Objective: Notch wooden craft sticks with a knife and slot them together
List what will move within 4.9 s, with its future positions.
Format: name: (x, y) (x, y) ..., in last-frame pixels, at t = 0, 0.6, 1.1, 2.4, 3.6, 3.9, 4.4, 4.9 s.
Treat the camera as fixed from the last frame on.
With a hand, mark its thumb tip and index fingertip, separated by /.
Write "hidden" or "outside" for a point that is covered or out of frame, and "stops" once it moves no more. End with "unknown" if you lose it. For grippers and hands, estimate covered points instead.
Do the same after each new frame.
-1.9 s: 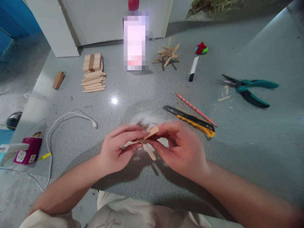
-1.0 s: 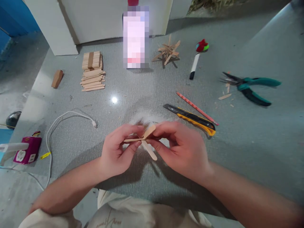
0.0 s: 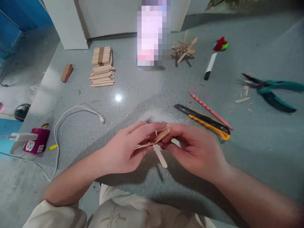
left hand: (147, 146)/(165, 126) (147, 144)/(163, 134) (148, 144)/(161, 135) (157, 153)/(163, 125) (156, 145)/(160, 118) (158, 147)/(160, 119) (160, 152)/(163, 118) (159, 150)/(163, 119)

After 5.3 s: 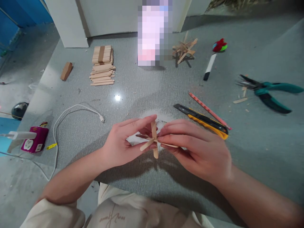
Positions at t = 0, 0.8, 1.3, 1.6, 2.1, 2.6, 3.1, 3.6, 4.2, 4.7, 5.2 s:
star of slotted wooden craft sticks: (155, 140) (157, 138) (157, 137) (153, 138) (153, 139) (156, 143) (154, 148) (156, 150) (158, 151) (157, 150) (156, 157)
left hand: (159, 149)/(165, 118) (156, 148)/(158, 116) (157, 148)/(157, 119) (156, 142)/(156, 120) (154, 147)/(160, 120) (157, 153)/(159, 123) (157, 144)/(154, 129) (157, 147)/(154, 131) (158, 146)/(158, 129) (157, 144)/(157, 131) (154, 152)/(155, 155)
right hand: (164, 143)/(157, 146) (165, 138)/(161, 137) (169, 137)/(162, 137) (169, 139)/(159, 138) (171, 143)/(159, 144) (174, 144)/(161, 146) (168, 149)/(157, 152) (168, 149)/(162, 154) (169, 147)/(163, 155) (165, 147)/(163, 150) (169, 155)/(162, 160)

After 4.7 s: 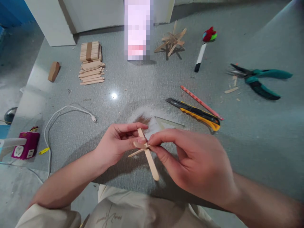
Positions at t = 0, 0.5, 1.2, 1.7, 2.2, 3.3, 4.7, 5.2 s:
star of slotted wooden craft sticks: (146, 148) (145, 155) (149, 163) (146, 165) (146, 160) (149, 148) (149, 145) (152, 143)
left hand: (146, 141)/(147, 128) (143, 150)/(145, 154) (150, 161)/(150, 159) (150, 159)/(150, 161) (150, 154)/(148, 156) (146, 151)/(157, 135) (143, 152)/(154, 134) (144, 151)/(150, 138)
right hand: (154, 144)/(152, 147) (158, 152)/(151, 158) (169, 168)/(152, 171) unknown

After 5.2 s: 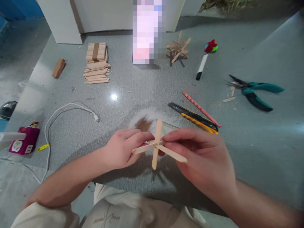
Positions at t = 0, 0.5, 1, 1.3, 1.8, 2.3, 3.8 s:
star of slotted wooden craft sticks: (157, 144) (152, 133) (149, 132) (148, 132) (151, 136) stops
left hand: (149, 152)/(154, 140) (143, 139)/(144, 143) (142, 139)/(142, 146) (142, 139)/(140, 149) (145, 138)/(147, 144) (146, 139)/(150, 144) (139, 139)/(147, 144)
right hand: (163, 143)/(165, 139) (154, 141)/(151, 142) (151, 140)/(149, 142) (153, 140)/(149, 143) (156, 144)/(149, 147) (161, 148)/(153, 154) (160, 144)/(154, 150)

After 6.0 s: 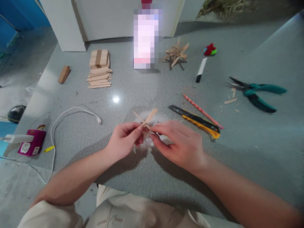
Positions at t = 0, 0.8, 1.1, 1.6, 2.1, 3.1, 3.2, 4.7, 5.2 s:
star of slotted wooden craft sticks: (144, 124) (147, 126) (146, 125) (145, 122) (182, 73) (185, 65) stops
left hand: (148, 127)/(148, 134) (147, 128)/(146, 137) (147, 126)/(146, 136) (146, 124)/(147, 131) (142, 123)/(142, 124) (142, 126)/(144, 127) (140, 125)/(143, 126) (101, 80)/(99, 74) (127, 119)/(128, 111)
right hand: (154, 134)/(149, 133) (153, 138)/(153, 142) (153, 137)/(151, 139) (154, 128)/(152, 129) (189, 81)/(188, 83) (187, 70)/(189, 67) (187, 69)/(190, 66) (195, 115)/(196, 108) (195, 115)/(194, 107)

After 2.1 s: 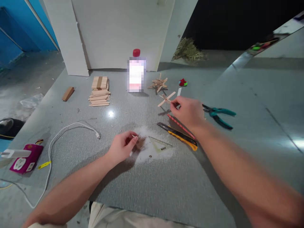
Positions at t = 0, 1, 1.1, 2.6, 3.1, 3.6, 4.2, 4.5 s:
star of slotted wooden craft sticks: (167, 99) (169, 93) stops
wooden craft stick: hidden hidden hidden hidden (129, 132) (134, 137) (133, 135) (119, 147)
left hand: (137, 138)/(138, 139) (138, 140)/(140, 142) (136, 140)/(138, 140) (103, 99)/(102, 95) (125, 134)/(126, 126) (117, 125)/(116, 119) (108, 109)/(105, 104) (95, 114)/(93, 110)
right hand: (172, 105)/(172, 107) (171, 96)/(172, 94) (171, 95)/(173, 93) (180, 132)/(180, 126) (180, 131)/(179, 125) (181, 132)/(181, 124) (133, 138)/(133, 131) (120, 148)/(119, 141)

